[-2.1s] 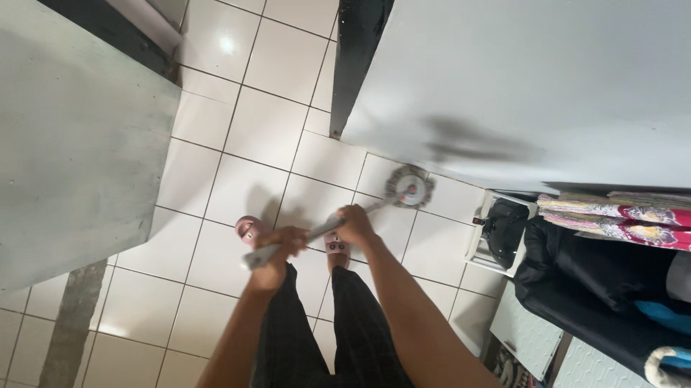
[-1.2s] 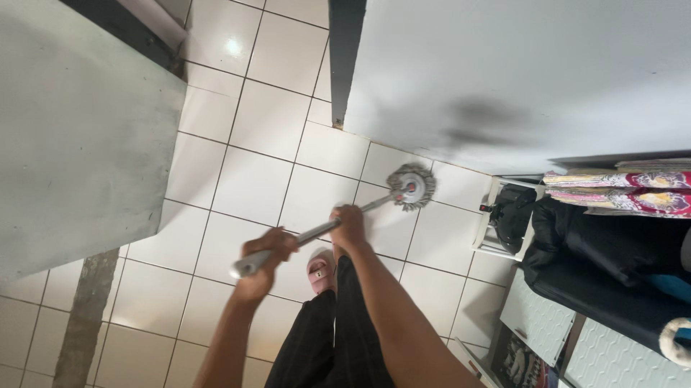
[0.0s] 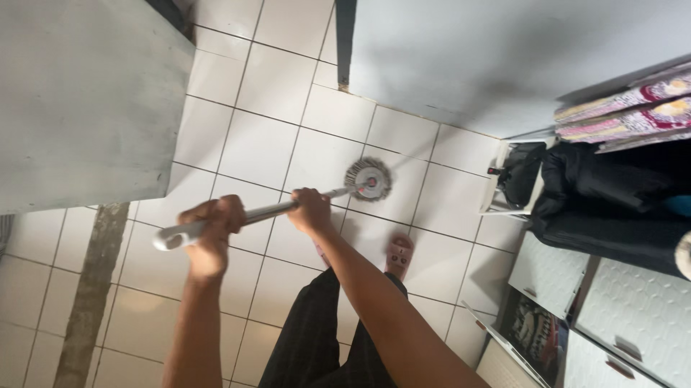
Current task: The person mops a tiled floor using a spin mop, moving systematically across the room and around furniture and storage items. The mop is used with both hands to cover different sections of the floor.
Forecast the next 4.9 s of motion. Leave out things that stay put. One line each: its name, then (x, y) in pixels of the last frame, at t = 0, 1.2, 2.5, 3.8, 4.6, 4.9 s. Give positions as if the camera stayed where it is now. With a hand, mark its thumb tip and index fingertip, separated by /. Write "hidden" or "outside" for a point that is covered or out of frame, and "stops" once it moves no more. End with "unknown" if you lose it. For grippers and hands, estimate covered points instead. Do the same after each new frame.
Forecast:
spin mop with metal handle: (289, 206) (404, 201) (404, 314) (438, 361) outside outside
left hand: (202, 215)/(221, 233) (393, 240)/(403, 241) (382, 363)/(386, 365) outside outside outside
right hand: (291, 205)/(295, 205) (387, 202)/(389, 201) (396, 293)/(397, 293) (413, 335)/(422, 333) (410, 365)/(421, 370) (360, 376)/(371, 382)

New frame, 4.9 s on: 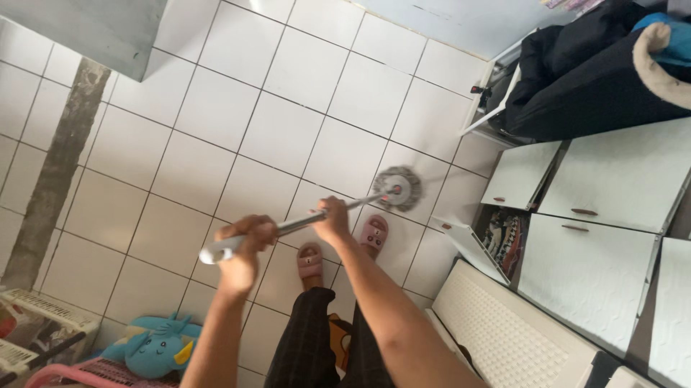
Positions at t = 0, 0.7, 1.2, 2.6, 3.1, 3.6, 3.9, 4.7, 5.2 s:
spin mop with metal handle: (317, 217) (313, 268) (305, 297) (274, 321) (245, 306) (300, 374) (238, 340) (216, 341) (204, 362)
left hand: (264, 229)/(271, 238) (259, 289)/(265, 295) (261, 317)/(255, 334) (222, 361)/(195, 371) (179, 342)/(151, 351) outside outside (143, 382)/(118, 382) outside
right hand: (308, 211)/(318, 218) (314, 256)/(323, 258) (308, 279)/(314, 285) (282, 297)/(286, 299) (260, 275)/(258, 276) (309, 342)/(310, 345) (251, 300)/(253, 300) (233, 303)/(238, 302) (225, 322)/(230, 321)

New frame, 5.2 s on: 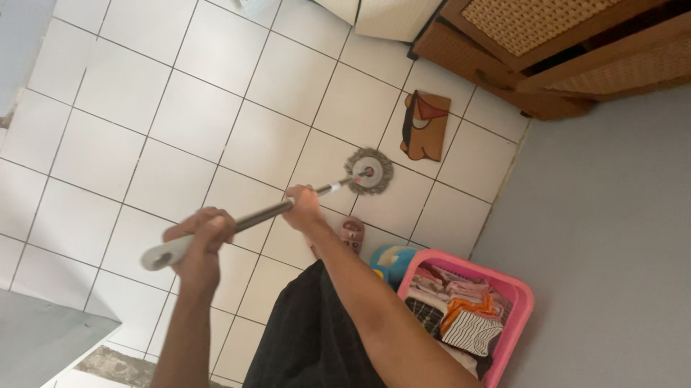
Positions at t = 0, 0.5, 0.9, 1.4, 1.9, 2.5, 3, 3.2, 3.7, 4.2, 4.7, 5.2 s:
spin mop with metal handle: (283, 207) (375, 241) (259, 253) (261, 270) (193, 275) (69, 307) (149, 343) (94, 371) (190, 378) outside outside outside
left hand: (220, 223)/(216, 244) (344, 251)/(340, 266) (211, 302)/(187, 328) (194, 310)/(200, 321) (107, 318)/(108, 330) outside outside outside outside outside outside outside
right hand: (287, 205)/(288, 201) (363, 237)/(370, 230) (251, 240)/(267, 241) (268, 253)/(278, 254) (219, 263)/(221, 258) (109, 289)/(113, 283) (178, 316)/(182, 315) (132, 336)/(130, 330) (214, 351)/(218, 346) (152, 377)/(158, 371) outside outside

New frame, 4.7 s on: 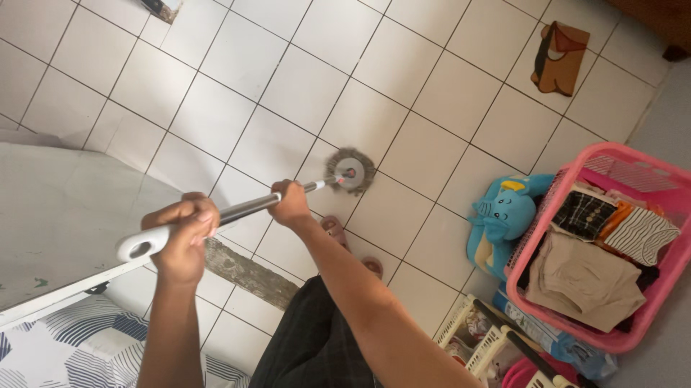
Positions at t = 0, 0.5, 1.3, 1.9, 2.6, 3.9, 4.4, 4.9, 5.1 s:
spin mop with metal handle: (271, 199) (382, 261) (372, 314) (329, 353) outside outside outside outside outside
left hand: (204, 218)/(189, 241) (348, 270)/(348, 279) (331, 352)/(330, 363) outside outside outside outside outside outside
right hand: (274, 200)/(275, 200) (378, 260)/(381, 258) (366, 299)/(367, 296) (332, 333)/(336, 333) (279, 367)/(282, 365) outside (251, 386)/(255, 380) (291, 374)/(297, 374) (310, 374)/(316, 372)

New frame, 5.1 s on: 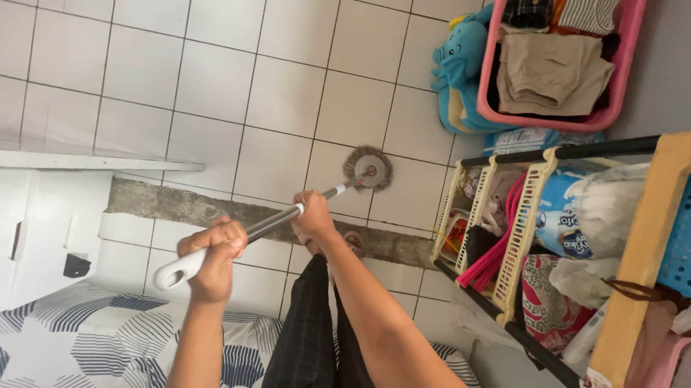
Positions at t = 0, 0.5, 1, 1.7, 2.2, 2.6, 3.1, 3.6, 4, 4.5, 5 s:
spin mop with metal handle: (293, 212) (355, 203) (368, 195) (385, 259) (415, 326) (419, 345) (417, 353) (423, 365) (456, 358) (362, 370) (349, 379)
left hand: (233, 241)/(222, 259) (317, 223)/(302, 241) (335, 213)/(311, 227) (377, 254)/(356, 258) (410, 350)/(396, 352) (423, 364)/(406, 364) (471, 387)/(452, 380) outside/(467, 387) outside/(503, 376) outside outside
right hand: (291, 211)/(297, 209) (345, 203)/(352, 201) (355, 189)/(361, 190) (366, 248)/(372, 247) (393, 302)/(401, 301) (399, 317)/(404, 319) (392, 311)/(394, 313) (402, 329)/(403, 328) (436, 311)/(437, 316) (351, 323)/(351, 329) (341, 328)/(340, 335)

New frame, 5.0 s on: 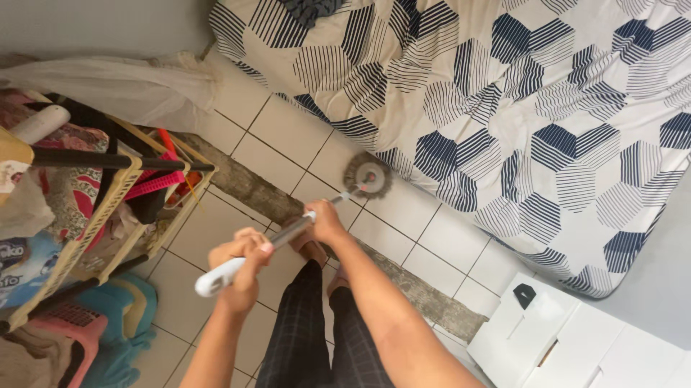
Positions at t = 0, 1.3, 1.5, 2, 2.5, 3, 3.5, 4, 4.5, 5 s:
spin mop with metal handle: (304, 222) (286, 266) (307, 260) (303, 204) (321, 191) (388, 226) (490, 280) (519, 285) (514, 280) (479, 319)
left hand: (268, 245)/(248, 267) (247, 307)/(218, 328) (271, 289)/(248, 307) (260, 220)/(245, 234) (296, 188)/(272, 200) (373, 231)/(358, 242) (501, 293)/(483, 302) (553, 297)/(533, 305) (561, 298)/(529, 303) (492, 336)/(478, 348)
right hand: (309, 222)/(311, 218) (282, 262)/(288, 255) (303, 250)/(310, 250) (302, 210)/(307, 205) (308, 188)/(312, 192) (365, 214)/(370, 220) (460, 260)/(461, 263) (476, 267)/(479, 271) (469, 260)/(472, 265) (445, 297)/(449, 301)

